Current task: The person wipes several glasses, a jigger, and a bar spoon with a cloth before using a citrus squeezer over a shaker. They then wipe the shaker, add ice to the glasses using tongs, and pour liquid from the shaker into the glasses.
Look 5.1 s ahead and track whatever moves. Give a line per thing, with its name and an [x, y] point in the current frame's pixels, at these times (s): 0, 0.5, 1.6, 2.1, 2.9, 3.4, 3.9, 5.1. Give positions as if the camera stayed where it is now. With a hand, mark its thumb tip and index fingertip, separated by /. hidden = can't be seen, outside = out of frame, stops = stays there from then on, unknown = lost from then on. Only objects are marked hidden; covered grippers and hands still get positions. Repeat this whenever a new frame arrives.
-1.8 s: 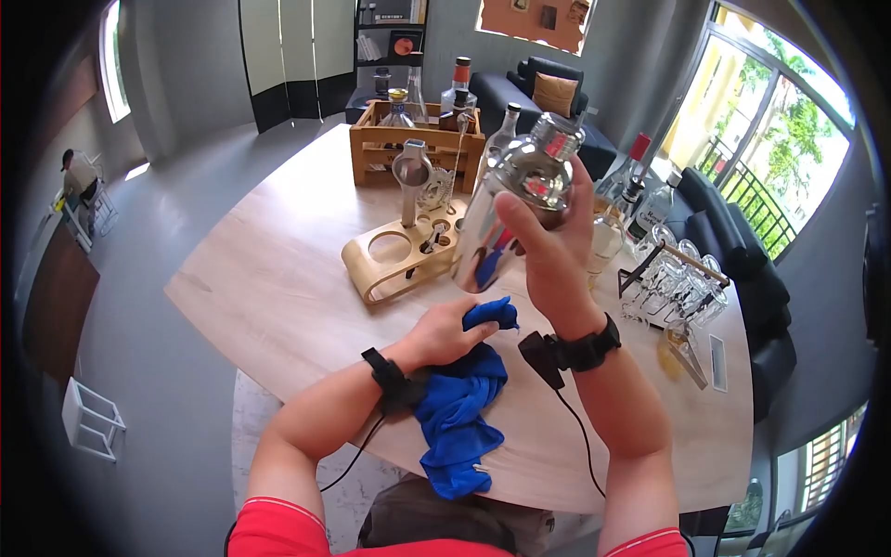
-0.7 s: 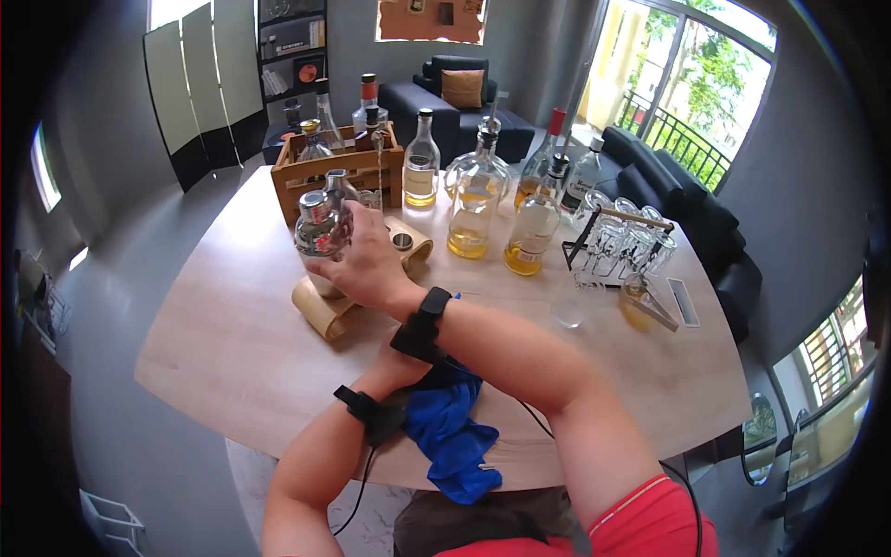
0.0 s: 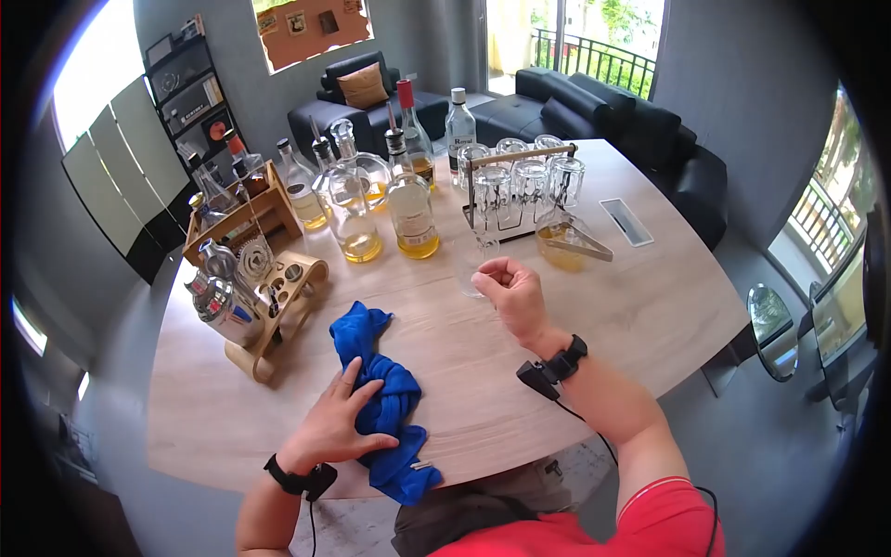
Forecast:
blue cloth: [383, 397] [479, 397] [524, 379] [647, 279] [645, 258] [657, 257] stops
wide clear tumbler: [477, 267] [477, 267] [477, 267] [477, 267] [477, 267] [445, 283] [395, 306] [384, 303]
small patterned glass: [564, 181] [564, 181] [564, 181] [564, 181] [564, 181] [566, 179] [591, 138] [461, 286]
left hand: [394, 439]/[376, 378] [473, 423]/[482, 401] [452, 372]/[453, 362] [429, 359]/[432, 357] [475, 301]/[441, 262] [460, 304]/[423, 259] [412, 330]/[377, 284] [401, 330]/[357, 285]
right hand: [472, 278]/[475, 274] [500, 275]/[501, 274] [562, 358]/[562, 330] [664, 274]/[677, 253] [641, 253]/[665, 220] [561, 199]/[585, 174] [570, 156]/[590, 144] [463, 314]/[465, 263]

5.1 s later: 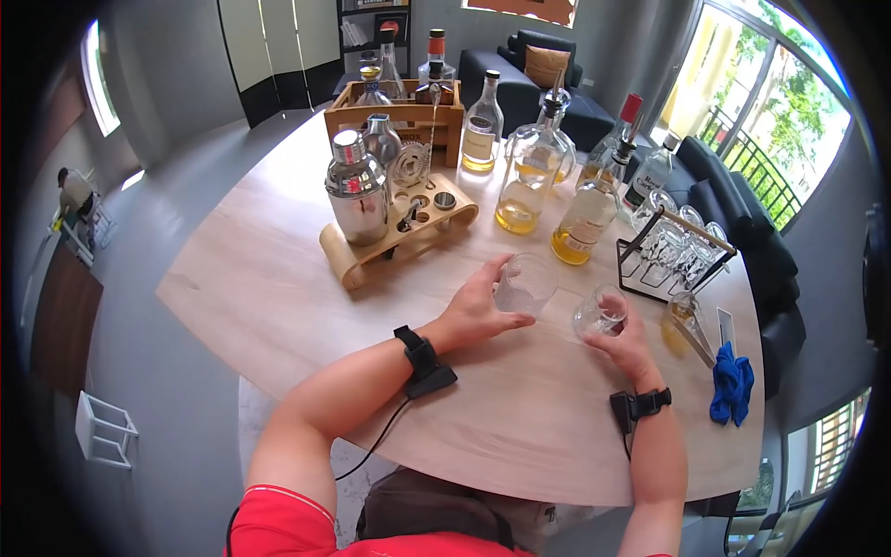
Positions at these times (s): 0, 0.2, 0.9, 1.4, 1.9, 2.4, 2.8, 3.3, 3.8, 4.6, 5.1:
steel cocktail shaker: [358, 195] [358, 195] [357, 192] [362, 172] [513, 350] [469, 274] [467, 218] [509, 221] [590, 240] [597, 285] [543, 351]
small steel shaker cap: [348, 145] [348, 145] [345, 152] [348, 108] [598, 357] [667, 319] [653, 323] [655, 323] [654, 324] [681, 316] [601, 350]
left hand: [526, 321]/[507, 253] [531, 318]/[509, 249] [377, 200]/[316, 166] [393, 195]/[329, 135] [501, 376]/[537, 317] [468, 306]/[511, 249] [482, 249]/[532, 229] [502, 253]/[552, 205] [593, 270]/[639, 271] [585, 328]/[612, 245] [529, 386]/[560, 309]
right hand: [582, 339]/[605, 293] [587, 343]/[606, 298] [610, 334]/[620, 293] [641, 313]/[644, 293] [560, 365]/[576, 328] [662, 315]/[653, 306] [654, 316]/[642, 310] [654, 316]/[642, 311] [652, 317]/[643, 309] [660, 328]/[668, 294] [589, 365]/[588, 325]

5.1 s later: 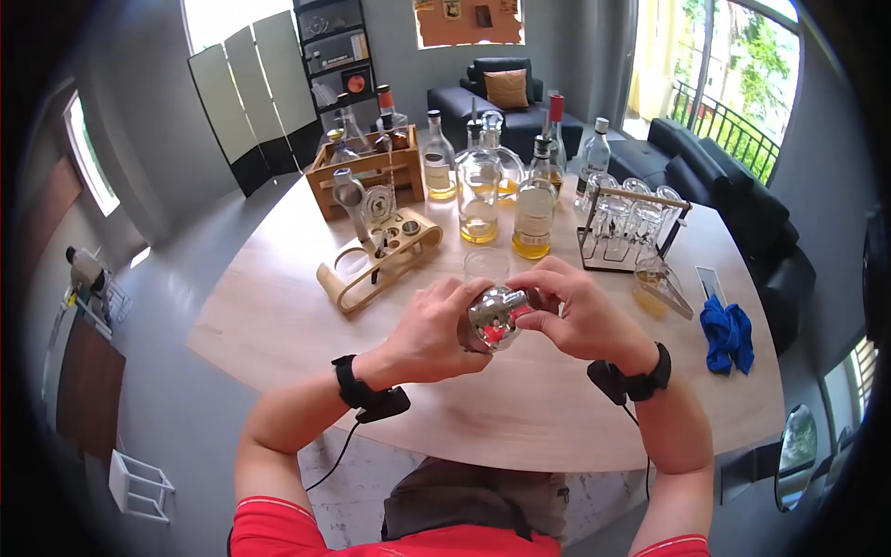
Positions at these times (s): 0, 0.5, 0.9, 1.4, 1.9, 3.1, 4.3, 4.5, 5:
steel cocktail shaker: [487, 322] [335, 217] [337, 228] stops
small steel shaker cap: [514, 301] [309, 164] [320, 194] stops
metal ice tongs: [665, 292] [665, 292] [671, 284] [663, 290] [675, 292] [595, 280] [567, 263] [516, 263] [612, 264]
left hand: [483, 353]/[490, 283] [359, 223]/[317, 183] [354, 230]/[321, 205] [348, 253]/[306, 228] [448, 273]/[435, 253] [460, 279]/[453, 267] [460, 280]/[466, 274] stops
right hand: [522, 322]/[509, 287] [583, 286]/[587, 257] [665, 293]/[676, 281] [663, 296]/[680, 292] [685, 305]/[697, 301] [605, 293]/[614, 283] [583, 276]/[589, 268] [533, 275]/[541, 265] [619, 280]/[627, 274]

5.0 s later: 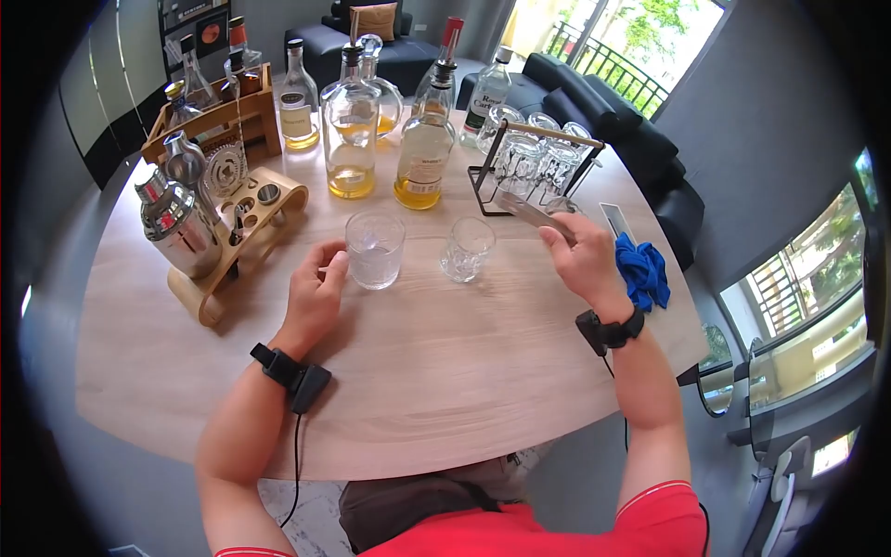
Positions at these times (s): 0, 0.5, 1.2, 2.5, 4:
metal ice tongs: [533, 214] [579, 221] [560, 223] [585, 227] [580, 222]
right hand: [543, 233]/[550, 224] [585, 234]/[596, 234] [574, 242]/[580, 236] [589, 238]/[597, 237] [596, 237]/[600, 235]

